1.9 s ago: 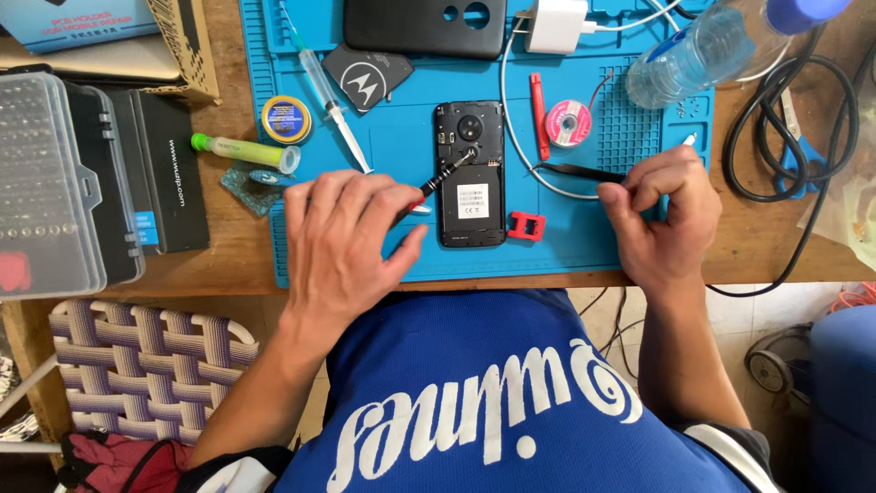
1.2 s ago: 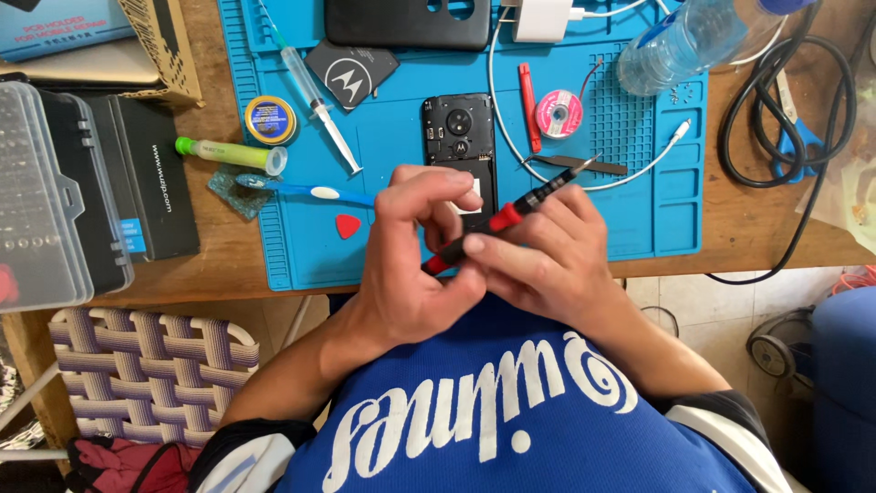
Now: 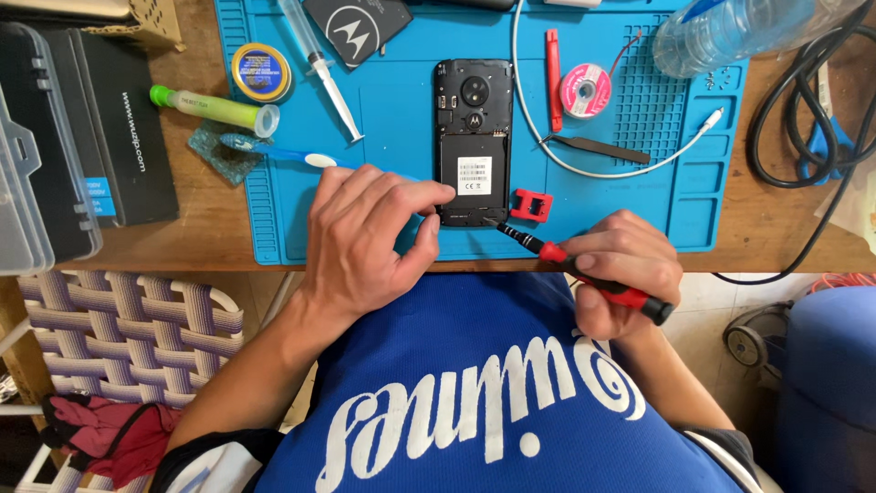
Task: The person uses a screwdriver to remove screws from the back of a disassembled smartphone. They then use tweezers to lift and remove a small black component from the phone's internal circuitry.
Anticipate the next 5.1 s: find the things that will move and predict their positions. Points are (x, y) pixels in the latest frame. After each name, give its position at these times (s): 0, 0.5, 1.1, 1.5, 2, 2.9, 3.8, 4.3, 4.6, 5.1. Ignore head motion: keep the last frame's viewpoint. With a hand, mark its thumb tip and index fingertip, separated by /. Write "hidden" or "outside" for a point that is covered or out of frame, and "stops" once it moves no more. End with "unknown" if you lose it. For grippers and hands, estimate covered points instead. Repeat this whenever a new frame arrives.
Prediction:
red and black precision screwdriver: (578, 267) (558, 267) (649, 237) (659, 217) (637, 236) (634, 235) (662, 220) (648, 221) (652, 225) (531, 239)
left hand: (428, 207)/(445, 196) (433, 208)/(450, 194) (470, 209)/(463, 202) (501, 205)/(500, 203) (507, 198)/(498, 191) (506, 196)/(498, 190) (437, 216)/(451, 180) (450, 215)/(441, 211) (449, 232)/(417, 234) (395, 210)/(406, 218)
right hand: (585, 286)/(584, 264) (561, 280)/(563, 264) (682, 235)/(670, 225) (679, 221)/(691, 207) (642, 243)/(660, 228) (640, 246)/(657, 227) (657, 236)/(693, 218) (638, 233)/(686, 223) (692, 249)/(683, 217) (542, 251)/(597, 223)

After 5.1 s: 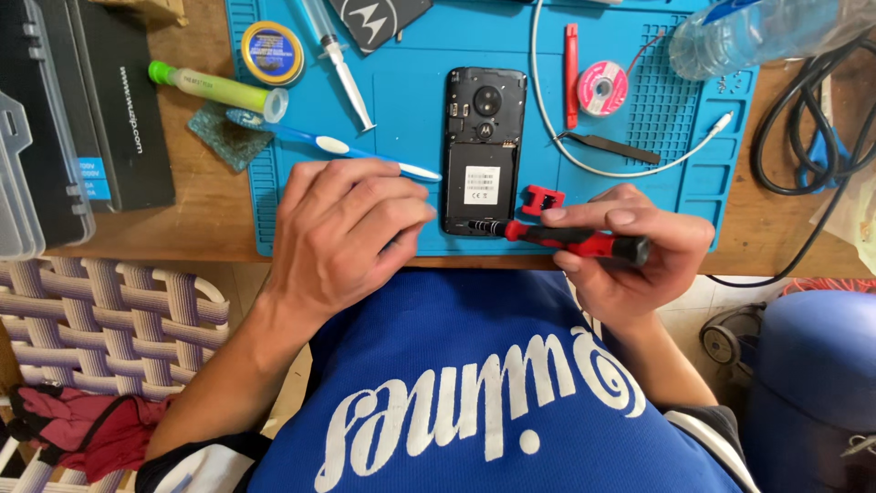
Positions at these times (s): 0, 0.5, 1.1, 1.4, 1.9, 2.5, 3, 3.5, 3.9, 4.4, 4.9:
red and black precision screwdriver: (554, 237) (534, 240) (529, 237) (490, 253) (461, 247) (445, 261) (457, 262) (456, 256) (448, 256) (447, 264) (490, 251)
left hand: (416, 203)/(427, 212) (426, 213)/(425, 204) (425, 214)/(425, 203) (429, 224)/(437, 186) (468, 284)/(495, 273) (451, 273)/(465, 271) (476, 272)/(457, 240) (479, 276)/(461, 248) (476, 291)/(460, 228) (440, 285)/(477, 264) (466, 263)/(525, 268)
right hand: (565, 249)/(624, 223) (545, 255)/(599, 228) (536, 252)/(582, 219) (476, 269)/(481, 235) (483, 286)/(459, 241) (529, 214)/(525, 206) (538, 217)/(533, 208) (525, 215)/(525, 212) (520, 207)/(523, 202) (530, 213)/(525, 201) (551, 199)/(540, 183)

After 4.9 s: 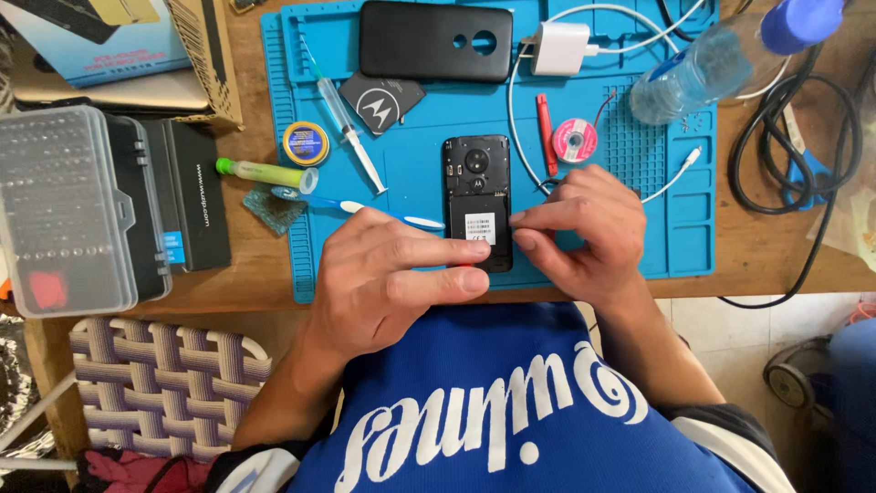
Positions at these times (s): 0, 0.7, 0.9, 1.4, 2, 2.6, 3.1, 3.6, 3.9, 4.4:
red and black precision screwdriver: (458, 271) (455, 272) (449, 275) (446, 274) (458, 276) (474, 296) (470, 292) (436, 271) (440, 271) (438, 263)
left hand: (441, 282)/(487, 282) (442, 282)/(451, 279) (437, 278)/(437, 286) (440, 289)/(437, 287) (465, 303)/(468, 293) (475, 326)/(489, 321) (474, 321)/(483, 319) (420, 277)/(433, 265) (432, 273)/(437, 267) (430, 275)/(431, 268)
right hand: (517, 232)/(512, 221) (523, 237)/(518, 225) (521, 235)/(516, 226) (518, 237)/(513, 228) (450, 287)/(461, 264) (454, 310)/(468, 277) (455, 309)/(471, 276) (441, 282)/(491, 274) (447, 277)/(498, 279) (437, 278)/(450, 270)

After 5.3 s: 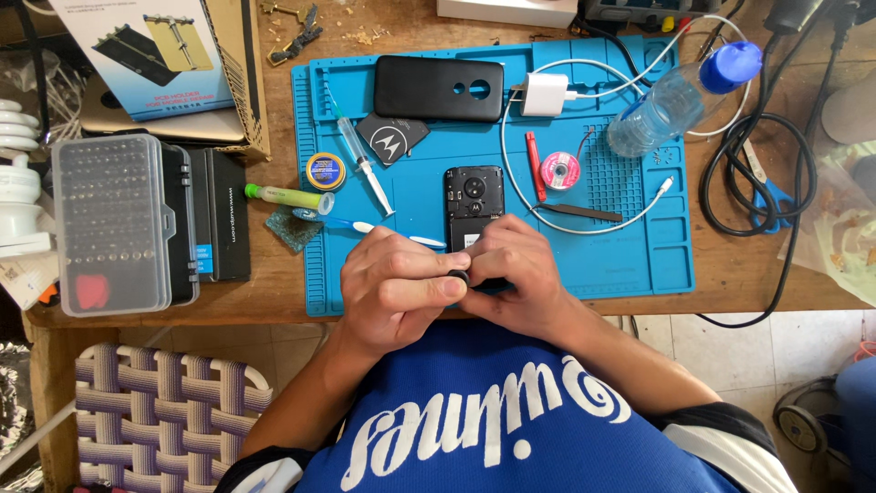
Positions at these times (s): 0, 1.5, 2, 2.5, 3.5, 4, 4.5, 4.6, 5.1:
left hand: (455, 289)/(461, 286) (466, 292)/(479, 288) (459, 291)/(469, 286) (458, 288)/(468, 280) (463, 296)/(473, 290) (475, 296)/(474, 289) (453, 278)/(467, 273) (460, 273)/(461, 274) (442, 277)/(428, 286)
right hand: (447, 276)/(470, 281) (458, 286)/(487, 289) (456, 281)/(475, 290) (460, 280)/(474, 286) (467, 292)/(514, 297) (527, 259)/(568, 280) (596, 218)/(615, 236) (582, 228)/(606, 242) (602, 220)/(606, 233)

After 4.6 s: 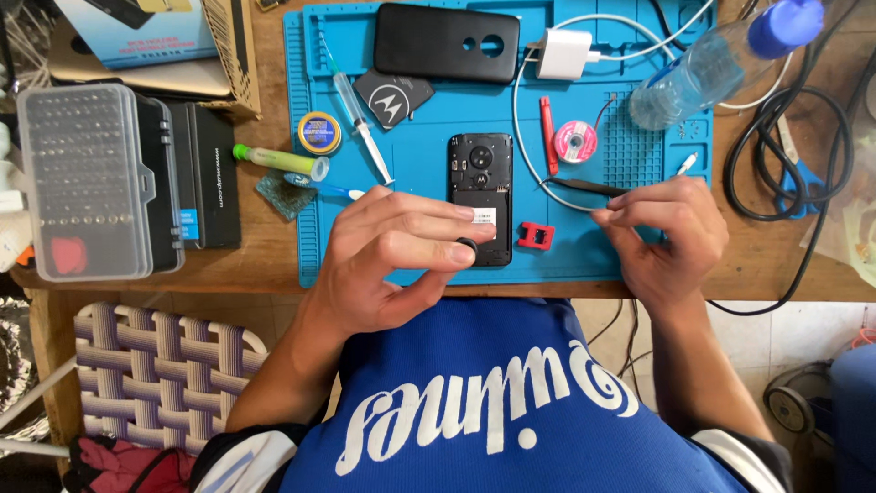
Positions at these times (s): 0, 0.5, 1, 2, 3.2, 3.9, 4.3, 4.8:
red and black precision screwdriver: (464, 248) (439, 256) (438, 246) (441, 244) (441, 248) (438, 250) (444, 250) (451, 250)
left hand: (461, 253)/(461, 255) (441, 256)/(425, 267) (442, 251)/(421, 249) (443, 252)/(427, 247) (442, 252)/(420, 250) (444, 263)/(430, 253) (452, 264)/(439, 254) (457, 263)/(449, 254)
right hand: (596, 206)/(621, 222) (619, 198)/(622, 212) (575, 243)/(557, 246) (607, 279)/(601, 267) (571, 248)/(583, 238) (548, 260)/(572, 267) (544, 250)/(561, 264) (561, 257)/(570, 266)

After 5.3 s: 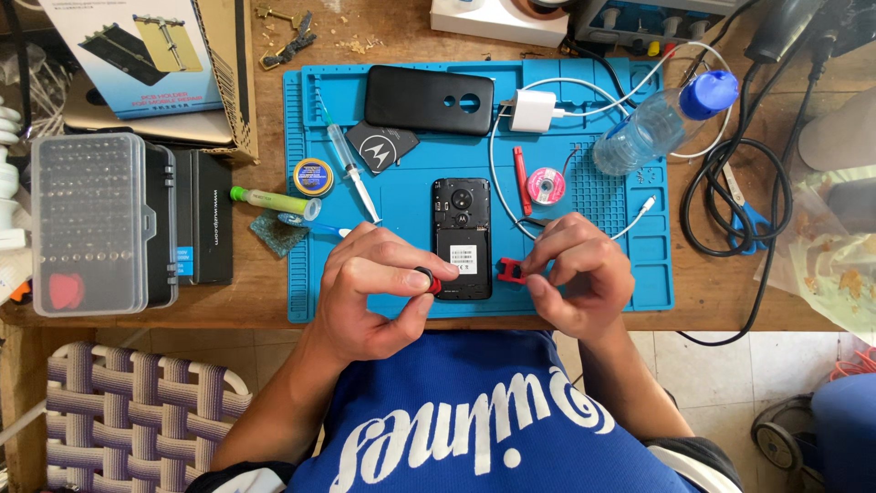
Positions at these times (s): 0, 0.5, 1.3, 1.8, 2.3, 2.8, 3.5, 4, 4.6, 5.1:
right hand: (530, 275)/(554, 287) (536, 284)/(544, 279) (567, 295)/(571, 280) (529, 314)/(547, 307) (517, 309)/(530, 312) (538, 281)/(538, 313) (503, 299)/(519, 301) (498, 296)/(510, 304) (515, 289)/(522, 298) (555, 295)/(559, 280)

